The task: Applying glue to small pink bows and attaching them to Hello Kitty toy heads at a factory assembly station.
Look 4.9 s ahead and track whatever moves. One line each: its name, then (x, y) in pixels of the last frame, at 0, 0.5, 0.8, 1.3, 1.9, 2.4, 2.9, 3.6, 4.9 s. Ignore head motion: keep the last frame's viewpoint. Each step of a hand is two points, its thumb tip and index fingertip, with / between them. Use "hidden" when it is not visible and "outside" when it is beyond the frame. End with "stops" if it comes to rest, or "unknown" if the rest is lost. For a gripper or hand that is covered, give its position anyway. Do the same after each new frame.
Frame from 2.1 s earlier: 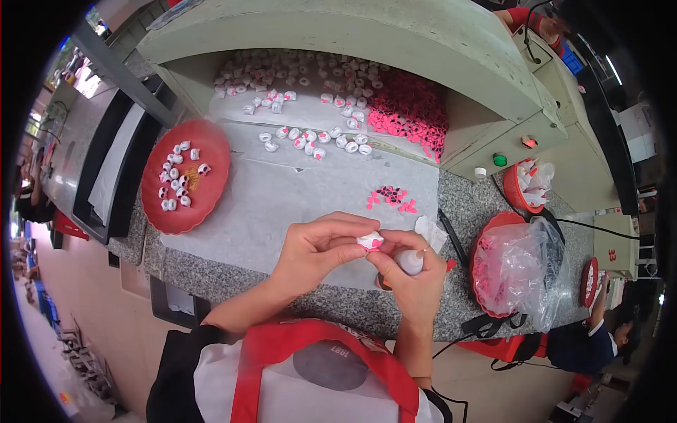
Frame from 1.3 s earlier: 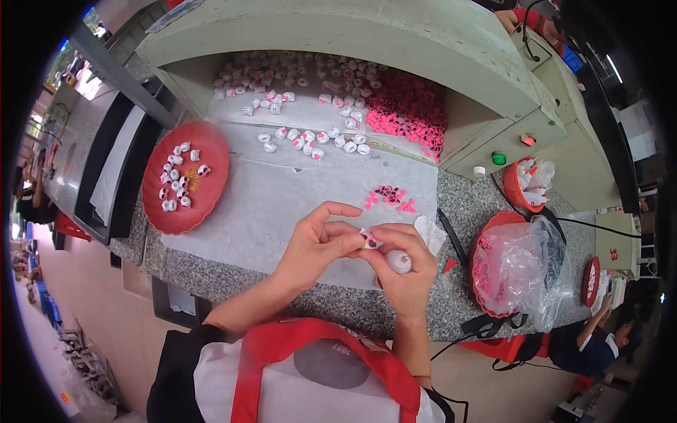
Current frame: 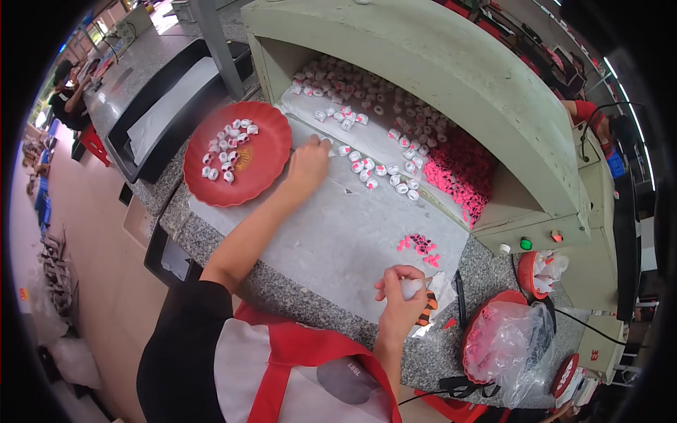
small translucent glue bottle: (413, 288) (443, 334) (425, 341) (422, 336) (426, 338) (428, 340) (444, 287) (410, 269) (423, 298)
white Hello Kitty toy head: (330, 152) (409, 261) (405, 267) (403, 269) (402, 265) (402, 265) (385, 250) (377, 253) (395, 274)
left hand: (324, 158)/(327, 146) (400, 274)/(414, 249) (399, 281)/(406, 253) (395, 279)/(406, 256) (395, 278)/(403, 251) (393, 277)/(402, 251) (377, 263)/(385, 239) (371, 266)/(377, 242) (384, 283)/(400, 265)
right hand: (390, 271)/(396, 270) (442, 337)/(456, 318) (415, 337)/(433, 322) (413, 330)/(428, 317) unknown

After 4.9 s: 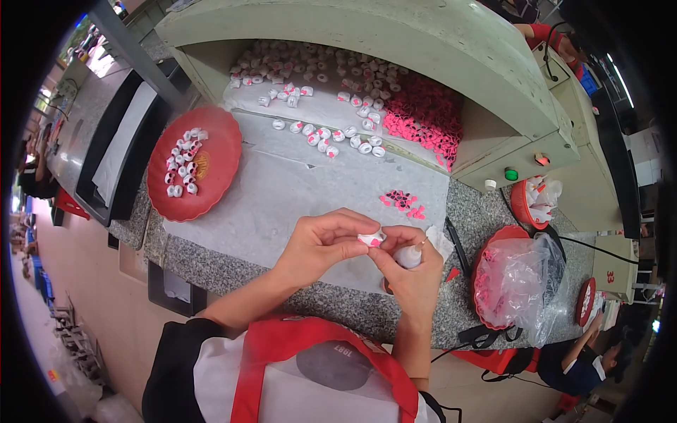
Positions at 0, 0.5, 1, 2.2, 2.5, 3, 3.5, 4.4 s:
small translucent glue bottle: (408, 256) (405, 258) (411, 266) (407, 249) (435, 270) (419, 296) (409, 292) (414, 298)
white Hello Kitty toy head: (370, 239) (370, 234) (372, 253) hidden hidden hidden hidden hidden
white Hello Kitty toy head: (313, 139) (313, 139) (313, 139) (325, 166) (369, 217) (368, 224) stops
left hand: (362, 251)/(373, 228) (362, 242)/(371, 222) (359, 261)/(365, 236) (315, 166)/(327, 150) (357, 213)/(377, 195) (367, 240)/(368, 208) (361, 240)/(366, 211) (361, 242)/(366, 211)
right hand: (375, 248)/(383, 239) (376, 249)/(381, 236) (374, 261)/(384, 243) (391, 250)/(409, 230) (429, 276)/(442, 245) (404, 294)/(425, 276) (394, 290)/(414, 272) (400, 295)/(417, 278)

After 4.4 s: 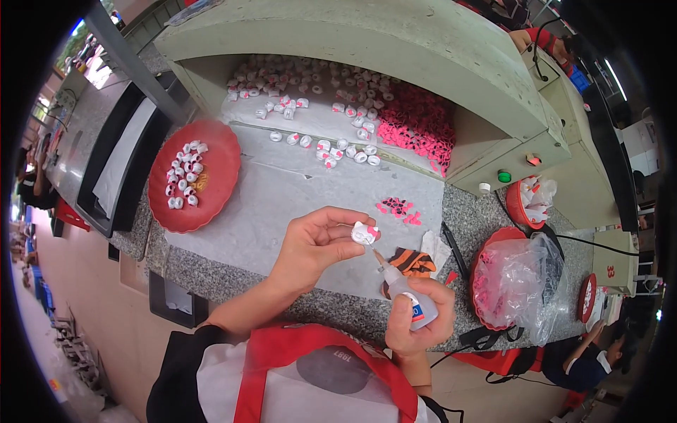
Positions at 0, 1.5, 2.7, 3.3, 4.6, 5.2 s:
small translucent glue bottle: (411, 300) (422, 234) (409, 263) (406, 265) (348, 233) (425, 263)
white Hello Kitty toy head: (365, 233) (351, 224) (364, 243) (370, 241) (199, 166) (212, 162)
white Hello Kitty toy head: (275, 135) (275, 135) (275, 135) (275, 135) (275, 135) (357, 216)
small pink and black bow: hidden (393, 224) (363, 249) (376, 245) hidden hidden
left hand: (358, 249)/(362, 218) (349, 239)/(351, 212) (358, 253)/(365, 232) (364, 248)/(374, 231) (214, 173)/(215, 157) (338, 202)/(361, 199)
right hand: (398, 298)/(414, 281) (399, 226)/(398, 224) (371, 254)/(383, 246) (375, 255)/(384, 245) (321, 231)/(328, 221) (414, 266)/(421, 245)

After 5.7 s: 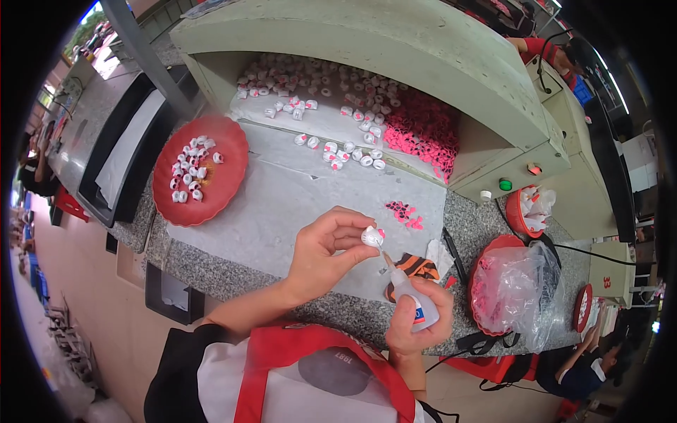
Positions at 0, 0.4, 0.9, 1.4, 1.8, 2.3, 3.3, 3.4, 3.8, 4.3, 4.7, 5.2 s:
small translucent glue bottle: (416, 302) (412, 298) (418, 300) (417, 301) (420, 304) (420, 306) (409, 220) (412, 223) (422, 269) (418, 266) (420, 270) (418, 264)
white Hello Kitty toy head: (372, 236) (377, 238) (378, 238) (379, 236) (382, 239) (379, 239) (347, 223) (355, 229) (375, 235) (383, 245) (394, 251) (408, 238)
left hand: (370, 251)/(367, 224) (372, 252)/(371, 226) (372, 252)/(371, 226) (370, 255)/(367, 224) (371, 256)/(368, 227) (368, 255)/(368, 227) (345, 236)/(346, 213) (352, 242)/(355, 218) (370, 248)/(374, 222) (369, 256)/(381, 234) (378, 256)/(390, 240) (381, 243)/(392, 230)
right hand: (402, 298)/(416, 281) (401, 292)/(415, 278) (404, 293)/(416, 278) (406, 295)/(419, 281) (408, 298)/(422, 281) (404, 298)/(418, 283) (404, 217)/(412, 212) (403, 220)/(412, 215) (395, 252)/(396, 247) (384, 256)/(397, 249) (388, 259)/(399, 247) (393, 249)/(402, 245)

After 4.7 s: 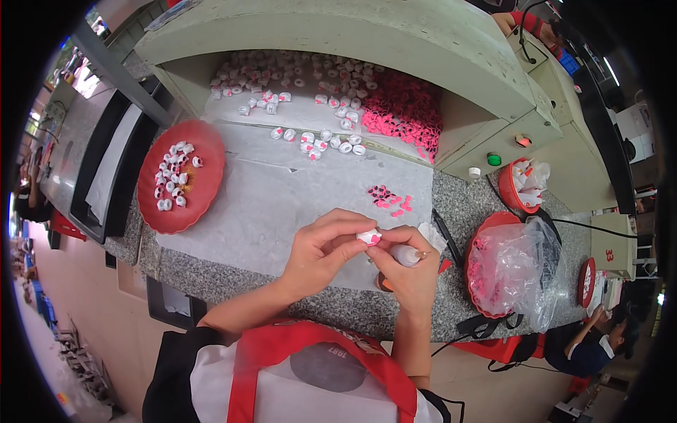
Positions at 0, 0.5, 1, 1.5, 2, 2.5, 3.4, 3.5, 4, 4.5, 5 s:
small translucent glue bottle: (406, 255) (404, 249) (384, 239) (394, 248) (385, 243) (374, 245) (361, 262) (360, 257) (352, 259) (428, 265) (406, 289)
white Hello Kitty toy head: (369, 237) (377, 224) (357, 218) (353, 229) (351, 228) (344, 227) (188, 199) stops
white Hello Kitty toy head: (306, 147) hidden hidden hidden hidden hidden hidden hidden hidden (346, 205) (352, 216)
small pink and black bow: (374, 240) (377, 228) (357, 222) hidden hidden hidden hidden hidden hidden hidden hidden
left hand: (360, 243)/(371, 225) (363, 230)/(374, 215) (348, 214)/(351, 196) (340, 224)/(342, 212) (345, 228)/(346, 222) (333, 236)/(337, 230) (309, 148)/(309, 144) (308, 148)/(307, 144) (281, 147)/(277, 140) (339, 221)/(351, 189) (350, 236)/(356, 204)
right hand: (372, 246)/(382, 233) (375, 235)/(385, 230) (373, 234)/(381, 226) (372, 243)/(370, 236) (364, 237)/(362, 232) (353, 236)/(351, 232) (337, 254)/(344, 245) (339, 252)/(350, 240) (339, 258)/(352, 247) (425, 268)/(437, 247) (388, 286)/(408, 271)

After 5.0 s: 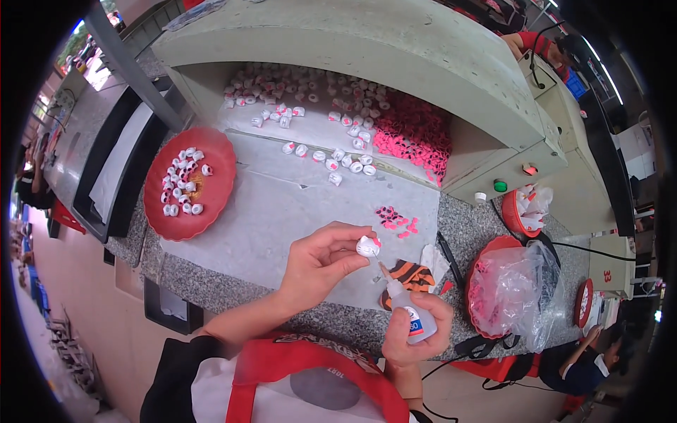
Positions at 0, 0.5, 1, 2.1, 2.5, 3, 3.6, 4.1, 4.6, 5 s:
small translucent glue bottle: (414, 315) (410, 315) (410, 319) (414, 324) (431, 290) (422, 251) (411, 279) (405, 285) (404, 273) (397, 268)
white Hello Kitty toy head: (368, 246) (367, 251) (365, 251) (366, 251) (349, 240) (352, 243) (369, 257) (371, 263) (373, 258) (365, 244)
small pink and black bow: hidden hidden hidden hidden hidden hidden (370, 264) (377, 266) (378, 261) (366, 248)
left hand: (361, 262)/(369, 230) (360, 264)/(366, 236) (358, 263)/(367, 238) (359, 264)/(365, 236) (343, 256)/(350, 228) (347, 256)/(352, 232) (359, 268)/(369, 245) (362, 273)/(373, 249) (365, 264)/(377, 245) (359, 247)/(366, 229)
right hand: (396, 311)/(416, 297) (395, 310)/(412, 298) (394, 313)/(409, 302) (397, 319)/(413, 304) (425, 291)/(424, 278) (407, 242)/(412, 241) (374, 264)/(388, 269) (365, 277)/(380, 261) (371, 270)/(381, 255) (370, 257)/(384, 243)

